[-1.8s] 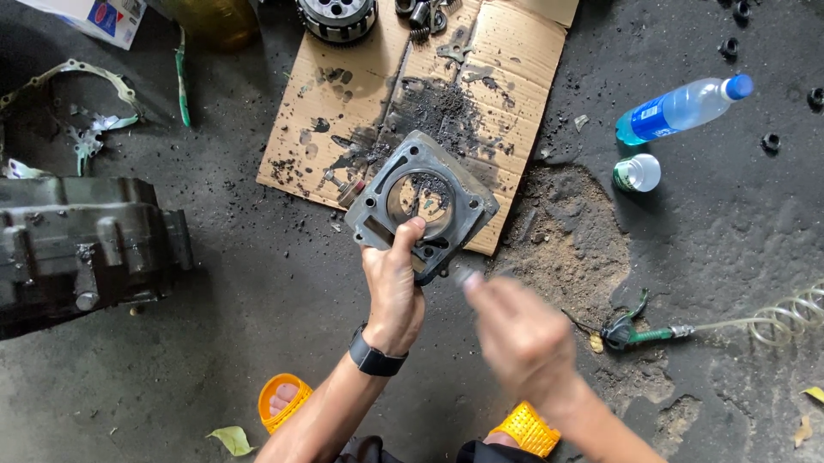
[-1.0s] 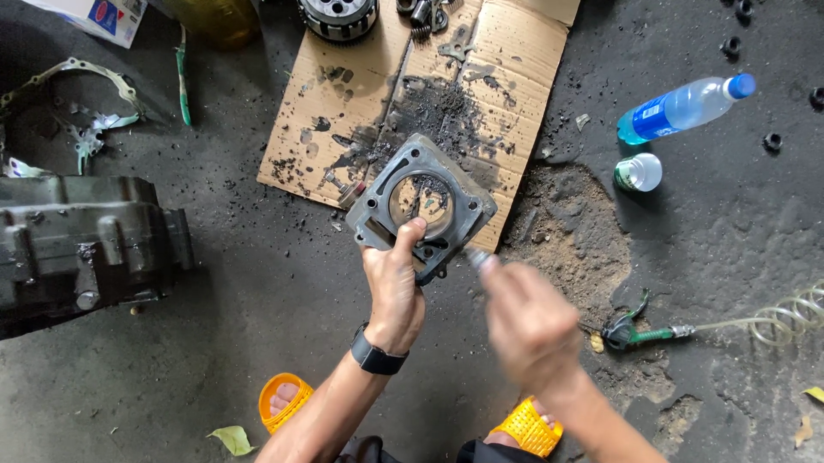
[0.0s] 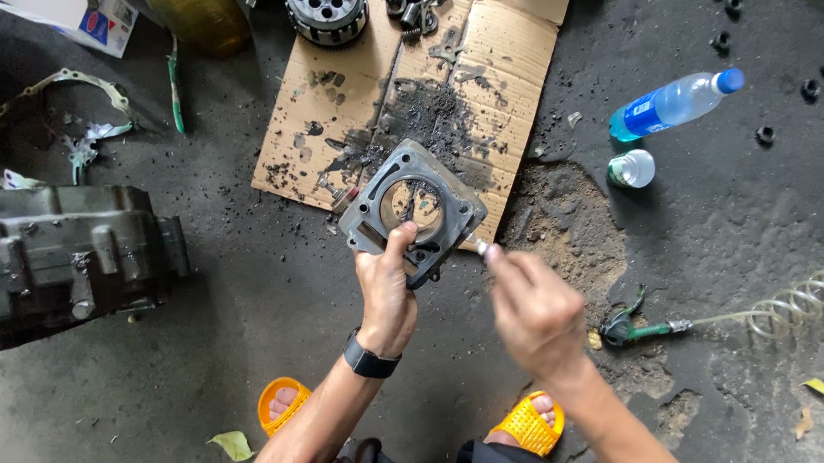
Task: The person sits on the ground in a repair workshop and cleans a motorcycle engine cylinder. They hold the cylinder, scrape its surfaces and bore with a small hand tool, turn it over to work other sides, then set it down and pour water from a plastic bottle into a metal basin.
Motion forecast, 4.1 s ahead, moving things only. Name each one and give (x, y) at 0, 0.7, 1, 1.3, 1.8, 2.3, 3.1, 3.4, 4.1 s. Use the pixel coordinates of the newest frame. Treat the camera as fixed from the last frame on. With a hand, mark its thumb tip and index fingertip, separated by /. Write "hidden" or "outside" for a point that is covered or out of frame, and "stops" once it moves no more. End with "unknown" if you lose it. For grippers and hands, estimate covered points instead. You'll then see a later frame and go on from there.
finned metal engine cylinder: (412, 213) (411, 212) (414, 213) (419, 218) (443, 230) (390, 238) (388, 245) (391, 240) (436, 265)
thin metal scraper: (484, 248) (472, 264) (460, 275) (570, 261) (583, 263) (555, 293) (516, 307) (509, 312) (509, 248)
left hand: (410, 229)/(382, 210) (407, 229)/(387, 212) (409, 230)/(385, 209) (408, 238)/(397, 209) (397, 230)/(436, 219) (383, 230)/(449, 266) (399, 249)/(465, 256) (400, 247)/(464, 246) (413, 260)/(446, 248)
right hand: (486, 278)/(477, 265) (481, 293)/(474, 274) (477, 295)/(469, 277) (561, 258)/(563, 240) (580, 275)/(591, 250) (552, 301)/(559, 280) (513, 317)/(516, 295) (506, 320)/(508, 299) (499, 245)/(483, 221)

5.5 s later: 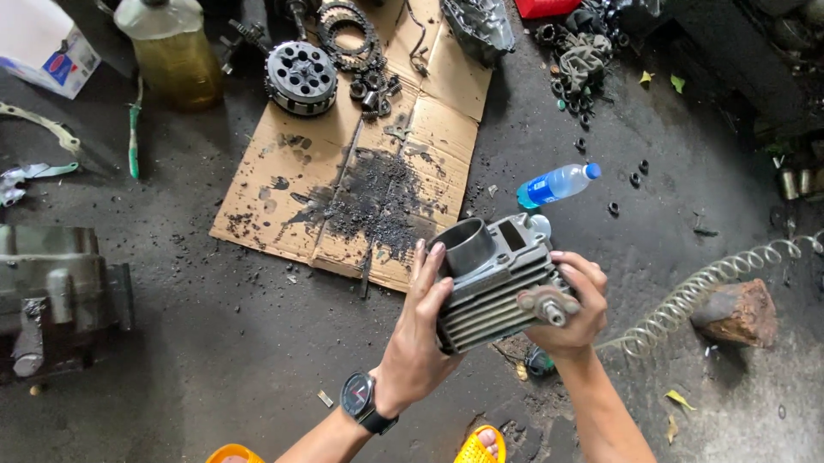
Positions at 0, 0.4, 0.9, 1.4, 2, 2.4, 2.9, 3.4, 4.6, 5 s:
finned metal engine cylinder: (500, 283) (495, 286) (489, 287) (475, 279) (445, 266) (360, 259) (353, 265) (350, 263) (356, 275) (356, 276)
thin metal scraper: hidden hidden hidden (588, 269) (483, 259) (467, 284) (430, 261) (420, 279) stops
left hand: (475, 330)/(449, 282) (471, 334)/(451, 290) (469, 333)/(445, 289) (463, 327)/(418, 250) (430, 283)/(407, 238) (340, 276)/(337, 269) (335, 286)/(330, 273) (335, 279)/(328, 272) (337, 289)/(331, 281) (338, 293)/(330, 282)
right hand: (510, 293)/(568, 274) (504, 293)/(561, 275) (501, 293)/(555, 276) (485, 286)/(528, 243) (477, 266)/(498, 214) (481, 302)/(475, 275) (445, 277)/(439, 264) (440, 290)/(428, 279) stops

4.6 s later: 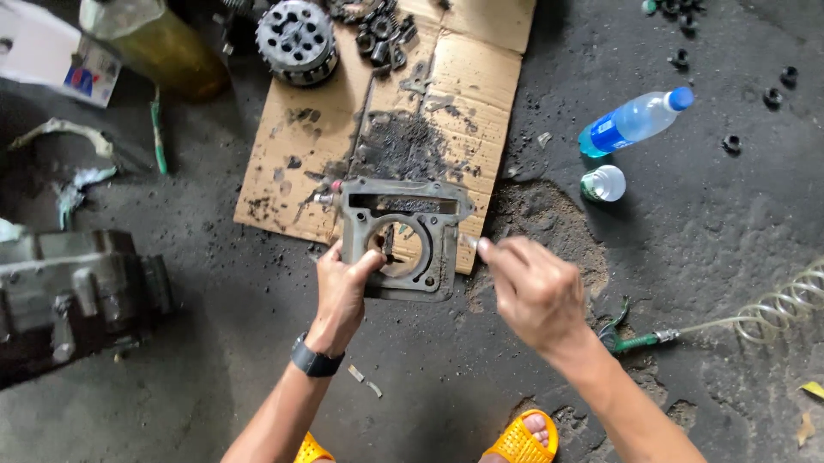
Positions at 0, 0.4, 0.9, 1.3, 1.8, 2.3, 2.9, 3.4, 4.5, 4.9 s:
finned metal engine cylinder: (402, 239) (401, 241) (398, 237) (402, 234) (388, 230) (376, 229) (397, 246) (404, 249) (401, 251) (405, 256)
thin metal scraper: (475, 244) (473, 249) (464, 284) (471, 254) (451, 292) (464, 281) (475, 264) (457, 294) (485, 250) (519, 250)
left hand: (380, 256)/(377, 245) (380, 260)/(375, 246) (378, 255)/(374, 242) (380, 257)/(375, 241) (373, 253)/(369, 245) (365, 251)/(359, 245) (378, 265)/(371, 245) (382, 267)/(374, 242) (381, 271)/(375, 240) (381, 280)/(349, 215)
right hand: (489, 254)/(483, 251) (496, 258)/(484, 252) (484, 291)/(478, 286) (486, 263)/(486, 263) (469, 304)/(463, 296) (474, 297)/(472, 283) (486, 279)/(480, 264) (479, 302)/(465, 297) (502, 272)/(491, 255) (511, 256)/(514, 240)

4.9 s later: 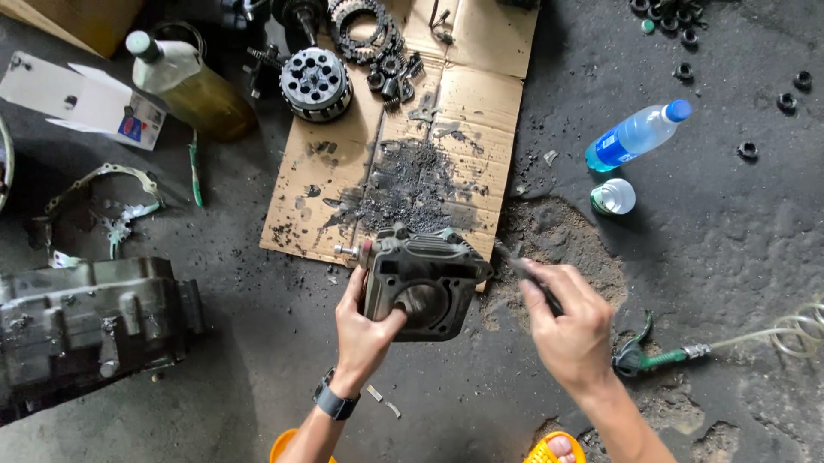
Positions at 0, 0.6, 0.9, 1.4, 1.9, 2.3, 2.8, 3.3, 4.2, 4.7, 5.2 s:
finned metal engine cylinder: (422, 286) (427, 285) (428, 290) (442, 295) (517, 276) (561, 259) (554, 257) (552, 260) (537, 294) (513, 308) (492, 282)
thin metal scraper: (530, 278) (484, 323) (510, 358) stops
left hand: (400, 309)/(369, 248) (405, 313)/(383, 255) (405, 317)/(380, 262) (404, 321)/(392, 251) (474, 315)/(449, 219) (561, 378)/(495, 228) (570, 375)/(495, 234) (493, 277)/(492, 239) (452, 251)/(501, 248) (434, 261)/(479, 251) (421, 255)/(450, 240)
right hand: (525, 284)/(527, 268) (487, 329)/(486, 319) (490, 290)/(476, 281) (515, 261)/(460, 256) (613, 253)/(551, 223) (655, 296)/(639, 255) (639, 292)/(644, 261) (638, 295)/(651, 265) (550, 364)/(600, 350) (638, 295)/(641, 258) (602, 288)/(606, 254)

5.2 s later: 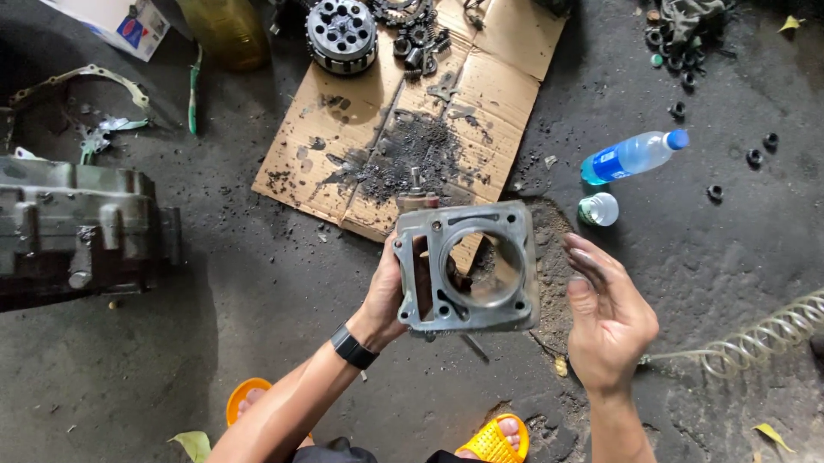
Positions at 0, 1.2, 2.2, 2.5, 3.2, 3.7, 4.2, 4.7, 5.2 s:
finned metal engine cylinder: (466, 268) (371, 219) (450, 84) (444, 93) (449, 100) (439, 104) (427, 104) (437, 110) (358, 264)
green air blow gun with coiled hose: hidden (624, 389) (592, 233) (565, 208) (569, 203) (603, 317) (614, 341) (618, 369) (618, 369)
left hand: (402, 232)/(431, 222) (345, 180)/(375, 169) (404, 55)/(431, 80) (394, 64)/(420, 90) (443, 50)/(432, 71) (420, 52)/(418, 94) (405, 57)/(396, 94) (439, 54)/(415, 82) (364, 260)/(349, 230)
right hand: (572, 278)/(579, 249) (625, 397)/(623, 380) (538, 239)/(545, 248) (537, 221)/(552, 230) (543, 210)/(547, 218) (617, 306)/(619, 279) (613, 357)/(614, 329) (583, 333)/(584, 324) (525, 328)/(527, 308)

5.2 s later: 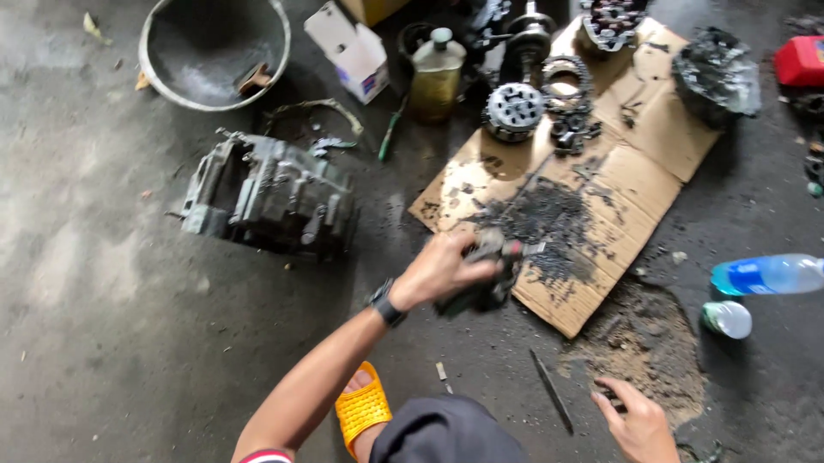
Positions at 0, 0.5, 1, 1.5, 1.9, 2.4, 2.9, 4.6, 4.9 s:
finned metal engine cylinder: (480, 273) (353, 329) (251, 350) (266, 338) (280, 340) stops
thin metal scraper: (551, 391) (551, 391) (528, 384) (546, 362) (356, 238) (369, 209) (298, 198) (417, 304) (417, 305)
left hand: (497, 263)/(487, 242) (358, 322)/(348, 309) (257, 342)/(248, 326) (259, 319)/(242, 300) (233, 250)/(181, 190) (227, 240)/(202, 204) (223, 236)/(200, 206) (185, 224)/(182, 216) (190, 223)/(189, 216)
right hand: (598, 395)/(603, 378) (571, 361)/(576, 336) (533, 396)/(550, 390) (550, 386)/(555, 371) (371, 254)/(371, 242) (372, 216)/(373, 211) (310, 206)/(310, 201) (424, 311)/(430, 304) (425, 312)/(430, 307)

